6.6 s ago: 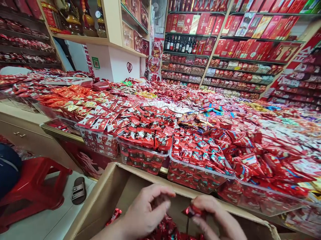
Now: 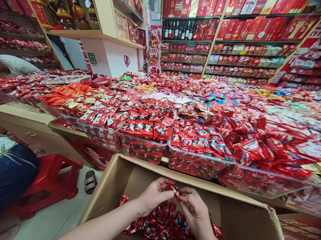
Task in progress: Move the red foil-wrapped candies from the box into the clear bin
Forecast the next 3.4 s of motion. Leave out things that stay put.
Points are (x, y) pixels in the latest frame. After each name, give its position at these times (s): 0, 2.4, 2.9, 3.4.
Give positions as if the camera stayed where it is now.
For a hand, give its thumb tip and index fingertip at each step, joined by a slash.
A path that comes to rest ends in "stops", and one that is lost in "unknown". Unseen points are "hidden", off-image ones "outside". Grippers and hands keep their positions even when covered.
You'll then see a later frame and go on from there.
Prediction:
right hand: (181, 199)/(177, 201) (215, 143)/(211, 140) unknown

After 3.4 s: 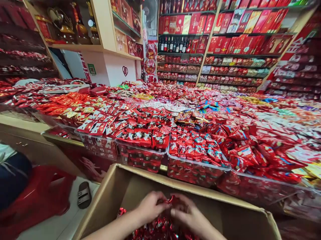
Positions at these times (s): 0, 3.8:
left hand: (170, 208)/(168, 208) (171, 190)/(176, 198)
right hand: (173, 210)/(170, 200) (180, 217)/(178, 210)

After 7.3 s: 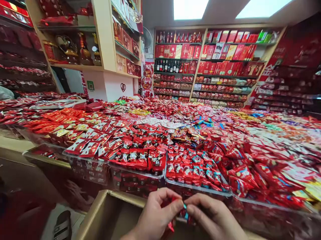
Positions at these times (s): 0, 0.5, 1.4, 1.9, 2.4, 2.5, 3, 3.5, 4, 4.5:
red foil candy with blue end: (183, 209) (174, 206) (167, 207) (164, 193) (187, 211) (206, 196) (199, 148) hidden hidden hidden
red foil-wrapped candy: (171, 227) (160, 224) (154, 216) (151, 211) (164, 233) (159, 227) (155, 217) (156, 218) (154, 216) (155, 219)
left hand: (182, 205)/(180, 204) (176, 202)/(175, 206) (168, 208)/(169, 206) (163, 192)/(163, 195) (178, 207)/(177, 211) (174, 204)/(174, 207) (167, 194)/(167, 200) (168, 195)/(168, 201) (166, 191)/(167, 198) (167, 192)/(168, 200)

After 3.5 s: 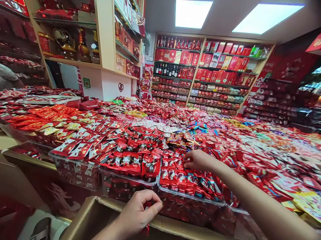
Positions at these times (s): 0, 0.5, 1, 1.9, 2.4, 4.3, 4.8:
red foil-wrapped candy: (148, 229) (146, 226) (146, 230) (160, 214) (173, 209) hidden hidden
left hand: (161, 204)/(161, 210) (160, 199)/(161, 206) (161, 201)/(161, 208) (157, 184)/(164, 190) (170, 203)/(168, 206) (151, 218)/(158, 217) (159, 208)/(170, 205)
right hand: (186, 164)/(185, 162) (188, 162)/(190, 163) (185, 162)/(192, 163) (161, 223)/(166, 212) (178, 219)/(177, 217) unknown

